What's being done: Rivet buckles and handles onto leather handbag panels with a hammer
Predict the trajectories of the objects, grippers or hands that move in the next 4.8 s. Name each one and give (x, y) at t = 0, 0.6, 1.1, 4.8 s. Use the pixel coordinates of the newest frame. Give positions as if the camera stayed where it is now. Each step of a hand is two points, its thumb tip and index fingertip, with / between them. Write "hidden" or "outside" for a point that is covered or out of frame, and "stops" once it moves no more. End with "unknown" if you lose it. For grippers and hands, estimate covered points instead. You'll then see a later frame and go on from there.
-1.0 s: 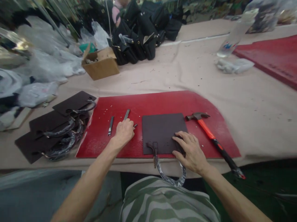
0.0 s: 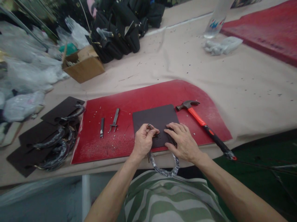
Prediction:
dark leather panel with wrapped handle: (156, 125) (156, 125) (156, 125) (75, 100)
claw hammer with orange and black handle: (203, 125) (203, 125) (202, 142) hidden
thin metal rod punch: (151, 128) (156, 133) (158, 134) hidden
left hand: (155, 129)/(154, 129) (157, 135)/(160, 136) (158, 136)/(161, 137) (74, 149)/(79, 147)
right hand: (167, 143)/(164, 131) (192, 127)/(192, 122) (192, 124)/(197, 129) (79, 108)/(88, 107)

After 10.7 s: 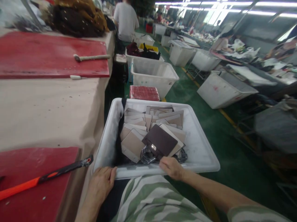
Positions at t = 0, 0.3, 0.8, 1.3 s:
white plastic bin of panels: (155, 139) (147, 140) (152, 137) (150, 137)
dark leather panel with metal buckle: (160, 141) (160, 141) (160, 142) (165, 136)
right hand: (161, 161)/(162, 164) (168, 128)/(170, 126) (162, 136)/(164, 134) (169, 129)/(171, 125)

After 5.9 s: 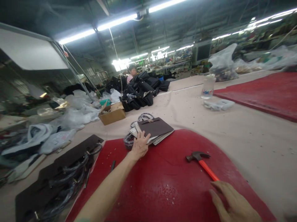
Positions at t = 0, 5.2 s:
stack of beige-backed panels with handles: (146, 133) (142, 128)

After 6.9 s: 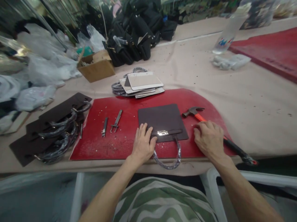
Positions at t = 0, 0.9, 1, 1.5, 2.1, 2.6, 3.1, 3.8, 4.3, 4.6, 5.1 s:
two-pronged metal punch: (118, 120) (118, 120) (118, 120) (116, 124) (125, 130) (134, 138) (133, 141) (133, 141) (132, 145) (133, 145) (135, 145)
dark leather panel with metal buckle: (162, 123) (153, 125) (153, 125) (153, 125) (153, 125) (158, 136) (159, 140) (165, 140) (163, 139) (163, 139) (161, 142)
left hand: (153, 138)/(151, 128) (112, 119)/(110, 121) (120, 121)/(115, 121) (114, 132)/(112, 133) (132, 133)/(130, 129) (142, 141)/(143, 137) (142, 142)/(143, 140) (141, 143)/(142, 140) (140, 148)/(140, 144) (141, 148)/(143, 144) (143, 149)/(145, 145)
right hand: (195, 128)/(195, 127) (163, 142)/(162, 132) (164, 142)/(162, 132) (168, 148)/(163, 139) (179, 161)/(186, 152) (188, 164)/(183, 166) (154, 164)/(153, 166) (154, 161)/(153, 174) (153, 162)/(152, 167) (153, 161)/(153, 172) (151, 162)/(154, 173)

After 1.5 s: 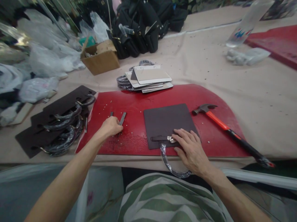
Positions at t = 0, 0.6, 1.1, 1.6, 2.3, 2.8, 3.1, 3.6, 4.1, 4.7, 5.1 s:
two-pronged metal punch: (123, 120) (134, 126) (143, 135) (143, 138) (144, 138) (144, 142) (145, 142) (146, 142) (143, 143) (144, 132) (148, 135)
dark leather panel with metal buckle: (170, 125) (170, 125) (173, 134) (176, 139) (181, 139) (178, 138) (177, 138) (175, 140) (171, 140) (173, 128) (171, 128)
left hand: (120, 128)/(118, 129) (142, 129)/(138, 125) (152, 138)/(151, 134) (151, 139)/(152, 137) (152, 140)/(152, 137) (150, 146)/(150, 142) (152, 145)/(153, 142) (153, 146)/(155, 142) (151, 147)/(153, 142) (152, 138)/(153, 133) (152, 140)/(156, 136)
right hand: (178, 147)/(172, 137) (190, 160)/(197, 151) (199, 163)/(193, 165) (165, 163)/(162, 164) (165, 159)/(163, 172) (164, 160)/(161, 165) (163, 159)/(162, 170) (162, 160)/(164, 171) (163, 164)/(166, 177) (158, 149)/(158, 154) (162, 150)/(160, 158)

